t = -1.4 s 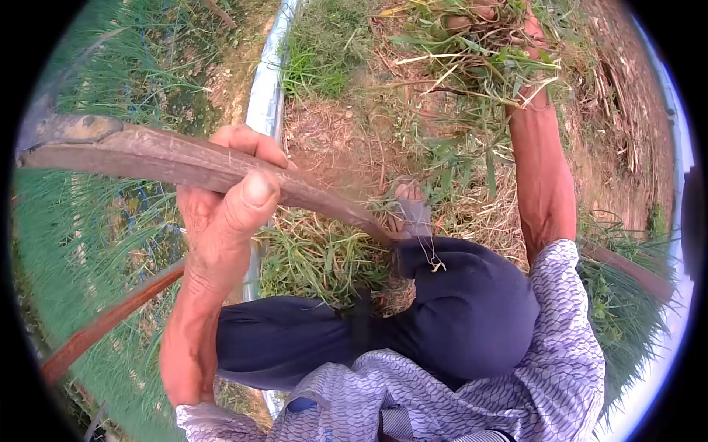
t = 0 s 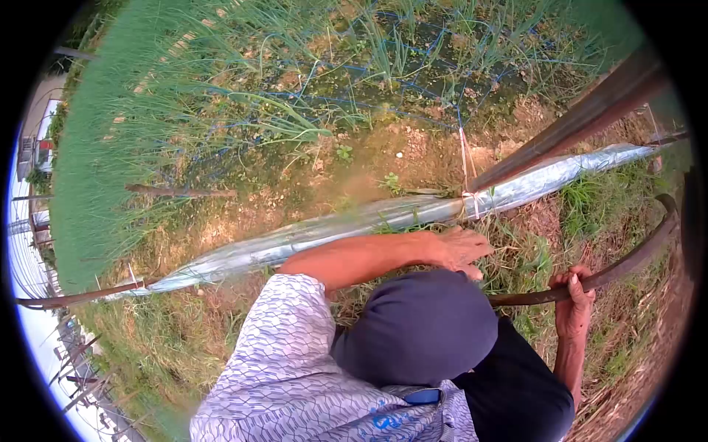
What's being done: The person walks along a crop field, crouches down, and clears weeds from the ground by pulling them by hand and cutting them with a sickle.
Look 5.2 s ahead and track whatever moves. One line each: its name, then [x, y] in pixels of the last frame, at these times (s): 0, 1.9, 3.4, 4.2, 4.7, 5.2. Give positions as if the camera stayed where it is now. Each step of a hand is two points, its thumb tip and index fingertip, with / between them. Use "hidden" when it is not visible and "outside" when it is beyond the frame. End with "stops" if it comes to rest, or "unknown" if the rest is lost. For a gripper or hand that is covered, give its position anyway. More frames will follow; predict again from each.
sickle with long wooden handle: [606, 275] hidden [610, 250] [610, 250] [610, 250] [616, 254]

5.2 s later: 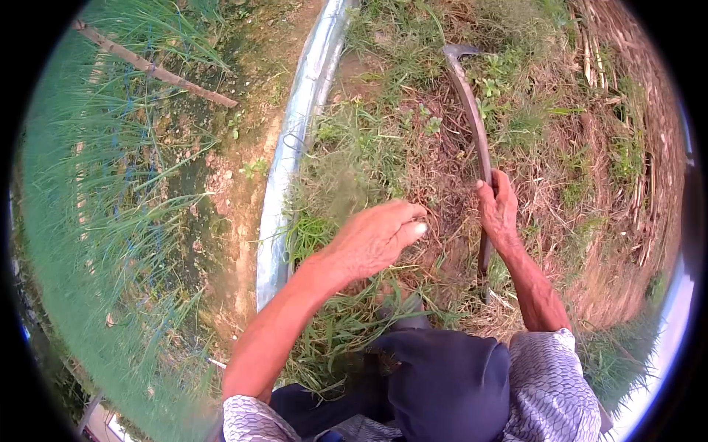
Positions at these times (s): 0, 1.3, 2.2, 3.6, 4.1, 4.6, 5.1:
sickle with long wooden handle: [479, 138] [464, 175] [470, 208] [459, 216] [458, 283] [429, 207] [461, 244]
clump of thin wiry grass: [360, 149] [369, 150] [363, 177] [348, 193] [360, 251] [338, 190] [379, 300]
left hand: [422, 228]/[416, 214] [389, 159]/[381, 157] [366, 170]/[363, 168] [351, 207]/[351, 192] [363, 283]/[364, 276] [320, 205]/[317, 189] [371, 294]/[371, 287]
right hand: [482, 185]/[488, 178] [473, 218]/[463, 238] [474, 253]/[469, 266] [463, 270]/[459, 284] [477, 325]/[473, 339] [444, 255]/[445, 262] [473, 296]/[468, 308]

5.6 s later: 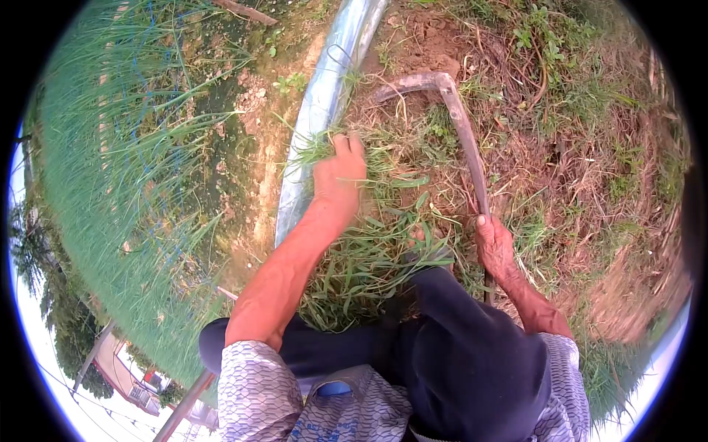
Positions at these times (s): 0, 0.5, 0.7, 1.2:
sickle with long wooden handle: [471, 155] [460, 211] [490, 186] [465, 224]
tuft of bright green grass: [332, 155] [359, 222] [357, 257] [358, 254]
left hand: [345, 178]/[344, 148] [363, 222]/[358, 224] [369, 248]/[372, 243] [347, 221]/[349, 212]
right hand: [478, 219]/[477, 227] [475, 269]/[475, 273] [499, 259]/[485, 266] [485, 284]/[486, 288]

